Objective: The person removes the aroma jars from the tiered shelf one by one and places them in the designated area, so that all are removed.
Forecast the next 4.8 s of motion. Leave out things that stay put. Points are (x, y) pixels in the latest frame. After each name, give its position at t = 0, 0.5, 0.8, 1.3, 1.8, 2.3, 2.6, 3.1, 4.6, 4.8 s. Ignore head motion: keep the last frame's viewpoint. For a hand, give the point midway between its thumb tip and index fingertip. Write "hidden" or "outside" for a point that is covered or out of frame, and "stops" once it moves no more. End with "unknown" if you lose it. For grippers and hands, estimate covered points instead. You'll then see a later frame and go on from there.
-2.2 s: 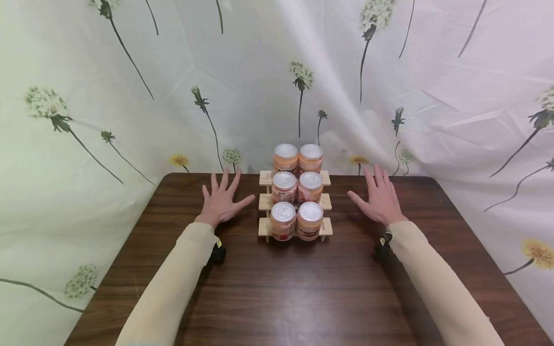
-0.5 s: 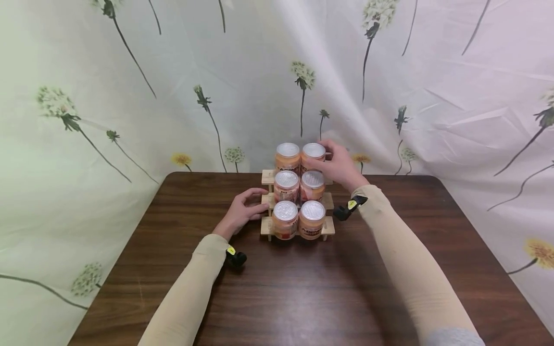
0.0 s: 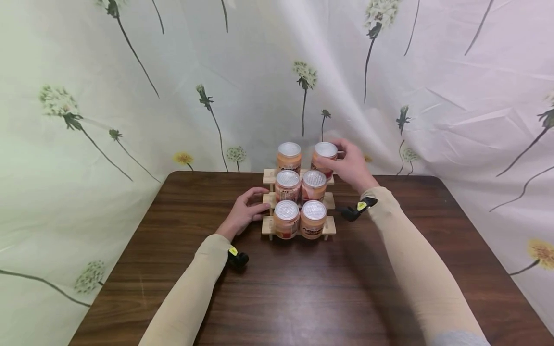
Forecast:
orange aroma jar with silver lid: (325, 157) (349, 160) (357, 167) (353, 183) (349, 195) stops
right hand: (310, 152) (337, 152) (346, 158) (342, 176) (337, 187) (338, 189) (339, 179) (330, 161) (276, 153) (276, 154)

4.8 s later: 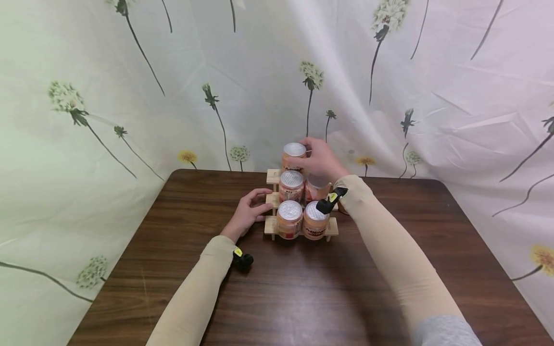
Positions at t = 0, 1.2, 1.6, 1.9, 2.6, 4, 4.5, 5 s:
orange aroma jar with silver lid: (294, 157) (340, 146) (360, 153) (374, 163) (386, 175) (378, 199) stops
right hand: (281, 154) (328, 138) (347, 144) (362, 152) (376, 165) (368, 191) (368, 192) (368, 174)

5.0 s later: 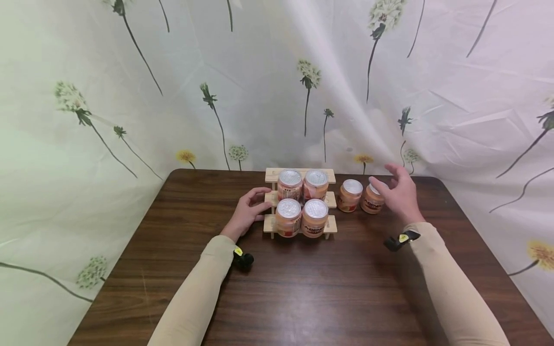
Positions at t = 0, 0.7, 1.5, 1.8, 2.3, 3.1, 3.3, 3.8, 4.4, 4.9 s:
orange aroma jar with silver lid: (316, 185) (316, 185) (316, 184) (318, 184) (325, 185) (347, 181) (350, 183) (360, 191) (358, 206) (355, 214)
right hand: (366, 172) (306, 176) (300, 179) (302, 179) (309, 179) (331, 174) (335, 174) (345, 182) (345, 197) (342, 207)

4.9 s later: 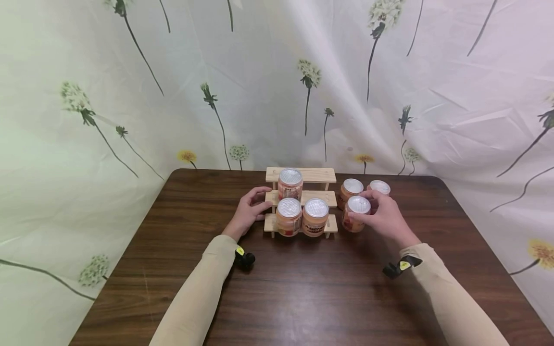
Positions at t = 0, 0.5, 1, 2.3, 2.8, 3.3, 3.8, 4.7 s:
right hand: (342, 206) (341, 209) (342, 208) (327, 186) (296, 180) (280, 179) stops

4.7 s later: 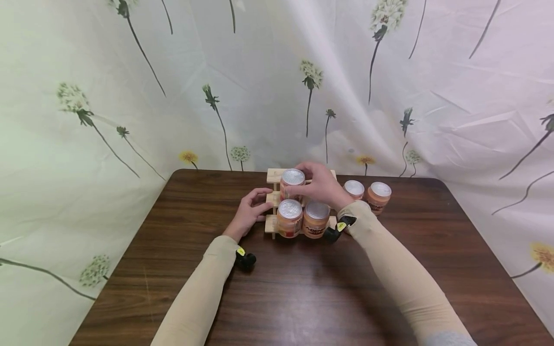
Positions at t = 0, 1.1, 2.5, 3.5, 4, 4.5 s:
orange aroma jar with silver lid: (293, 184) (316, 172) (367, 188) (392, 203) (388, 212) (384, 218)
right hand: (278, 182) (302, 164) (352, 178) (378, 193) (376, 203) (373, 209)

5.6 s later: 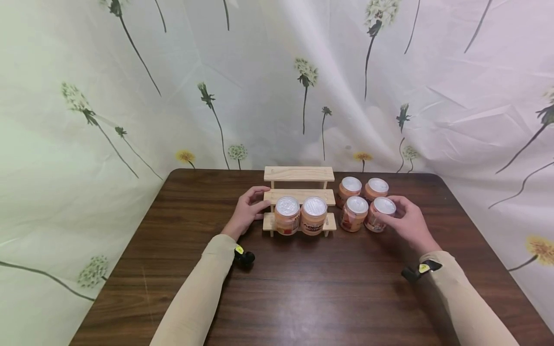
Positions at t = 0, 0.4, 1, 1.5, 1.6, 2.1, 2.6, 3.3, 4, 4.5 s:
orange aroma jar with silver lid: (313, 216) (313, 216) (313, 216) (313, 216) (313, 216) (314, 216) (316, 217) (325, 219) (347, 225) (359, 231)
right hand: (368, 206) (369, 207) (353, 194) (310, 206) (306, 207) (299, 209) (300, 210) (312, 211) (334, 218) (345, 223)

